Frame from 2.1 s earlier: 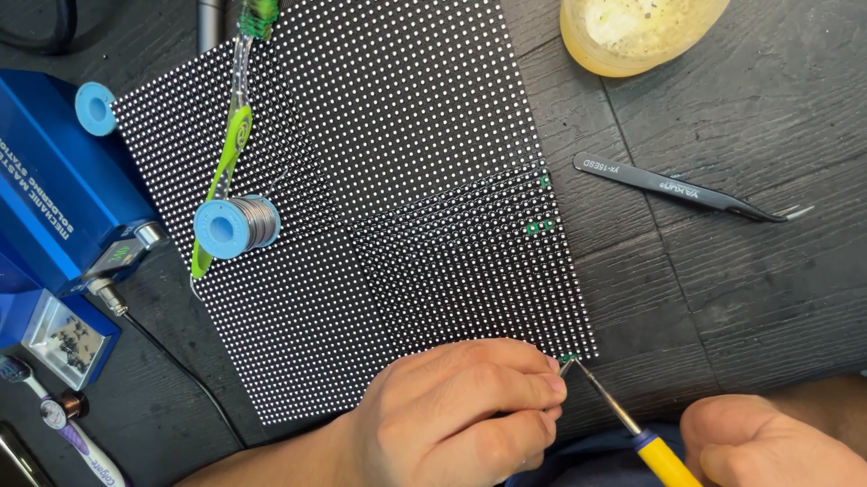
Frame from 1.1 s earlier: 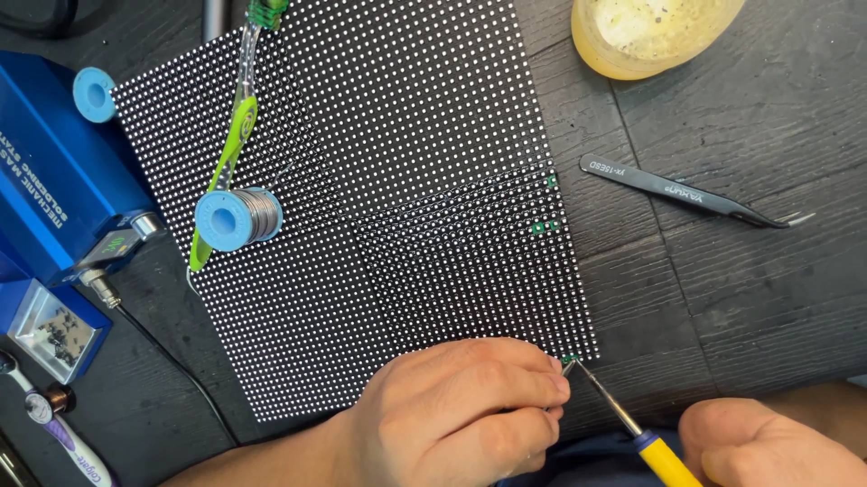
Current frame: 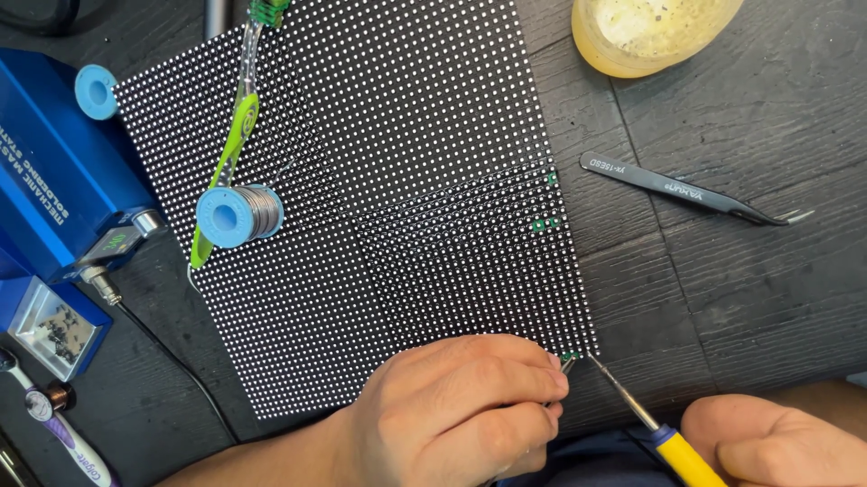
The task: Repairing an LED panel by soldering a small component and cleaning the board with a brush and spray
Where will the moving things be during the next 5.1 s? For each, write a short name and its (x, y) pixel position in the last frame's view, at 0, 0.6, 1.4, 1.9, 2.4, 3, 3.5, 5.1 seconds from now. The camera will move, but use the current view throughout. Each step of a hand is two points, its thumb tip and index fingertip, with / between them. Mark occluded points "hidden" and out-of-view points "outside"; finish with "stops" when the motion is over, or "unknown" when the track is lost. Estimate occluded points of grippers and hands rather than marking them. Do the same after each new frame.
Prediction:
yellow and blue soldering iron: (684, 456) (663, 456) (675, 456) (675, 459) (688, 482) outside hidden hidden
straight silver tweezers: (565, 368) (568, 369) (567, 371) (566, 377) (425, 435) hidden hidden hidden
left hand: (564, 420)/(539, 421) (564, 431)/(543, 425) (564, 429)/(549, 423) (562, 435)/(547, 428) (500, 443)/(464, 446) unknown
right hand: (712, 465)/(683, 471) (710, 460)/(684, 466) (713, 471)/(693, 478) (712, 467)/(690, 477) outside unknown

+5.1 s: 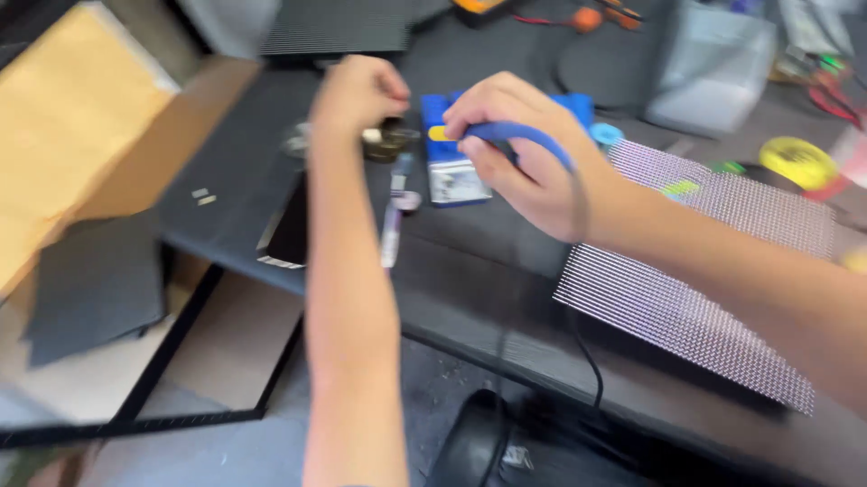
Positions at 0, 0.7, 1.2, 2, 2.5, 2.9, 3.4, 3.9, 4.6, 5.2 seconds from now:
yellow and blue soldering iron: (454, 133) outside outside outside outside outside outside outside outside outside
straight silver tweezers: hidden (746, 333) (792, 328) (690, 277) (711, 260) (726, 250) (735, 247) (743, 248) (744, 249) (759, 253)
black LED matrix panel: (704, 257) (704, 257) (704, 257) (701, 249) (720, 232) (731, 230) (732, 231) (735, 231) (738, 233) (742, 240)
green toothbrush: (681, 188) (681, 188) (681, 188) (681, 188) (652, 180) (647, 174) hidden hidden hidden hidden
blue spool of solder wire: (652, 205) (652, 205) (652, 205) (652, 205) (668, 185) (674, 188) hidden hidden hidden hidden
left hand: (399, 114)/(404, 100) (752, 363)/(758, 344) (818, 355)/(825, 330) (724, 322)/(705, 267) (748, 309)/(725, 264) (769, 301)/(736, 254) (777, 297)/(743, 248) (784, 300)/(753, 250) (785, 297)/(754, 249) (795, 302)/(759, 249)
right hand: (473, 133)/(458, 134) outside outside (851, 396)/(863, 373) outside outside outside outside outside outside

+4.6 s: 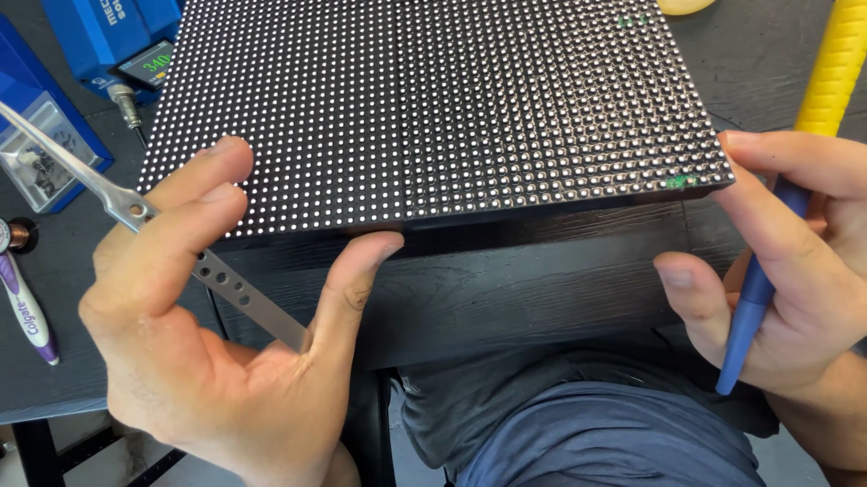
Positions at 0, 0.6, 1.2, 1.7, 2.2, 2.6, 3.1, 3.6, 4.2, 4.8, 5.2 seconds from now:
yellow and blue soldering iron: (817, 115) (833, 125) (821, 139) (707, 212) (751, 178) (729, 183) (557, 289) hidden outside outside outside
straight silver tweezers: (163, 233) (174, 238) (183, 246) (271, 268) (334, 298) (501, 246) outside hidden outside (534, 345) (522, 275)
black LED matrix panel: (413, 41) (422, 52) (425, 53) (419, 98) (415, 105) stops
left hand: (390, 227)/(209, 205) (402, 236)/(213, 200) (406, 255)/(215, 210) (387, 277)/(315, 247) (400, 306)/(386, 268) (525, 312)/(533, 279) (573, 387)/(621, 393) unknown
right hand: (685, 259)/(711, 163) (692, 271)/(726, 164) (695, 286)/(724, 177) (656, 297)/(640, 253) (709, 266)/(663, 257) (681, 272)/(660, 249) (641, 388)/(548, 338) (541, 385)/(520, 290) (566, 332)/(529, 273) (589, 288)/(580, 194) (589, 257)/(582, 171)

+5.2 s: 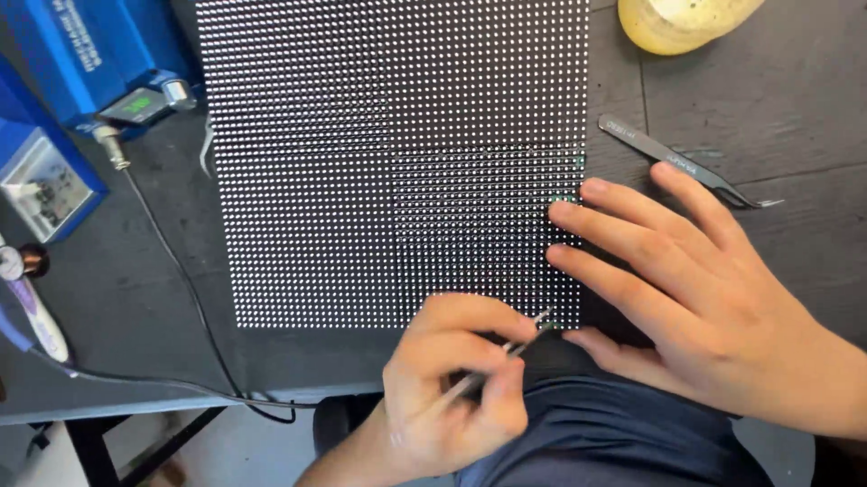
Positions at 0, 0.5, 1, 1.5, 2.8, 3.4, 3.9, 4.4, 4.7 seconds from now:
straight silver tweezers: (488, 368) (537, 325) (543, 319) stops
left hand: (514, 359)/(492, 350) (537, 361)/(531, 368) (534, 354)/(548, 349) (534, 349)/(541, 355) (548, 354)/(556, 334) (554, 357)/(556, 332) (550, 354)/(557, 332) (543, 351)/(549, 353) (548, 356)/(550, 354)
right hand: (564, 328)/(558, 250) (568, 303)/(558, 237) (571, 296)/(560, 229) unknown

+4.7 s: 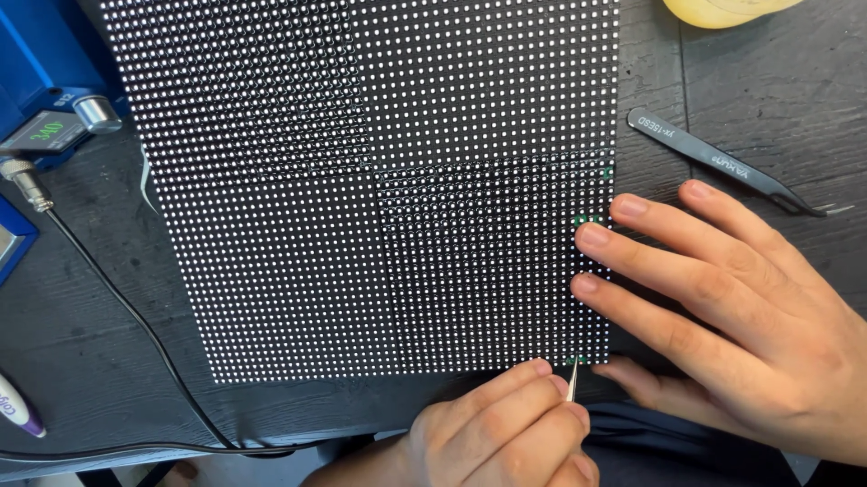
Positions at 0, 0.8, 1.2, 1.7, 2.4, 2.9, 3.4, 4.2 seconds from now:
left hand: (578, 451)/(576, 431) (579, 452)/(582, 434) (581, 453)/(582, 437) (583, 452)/(584, 431) (581, 450)/(584, 421) (582, 456)/(581, 441) (582, 460)/(577, 446) (580, 448)/(584, 448)

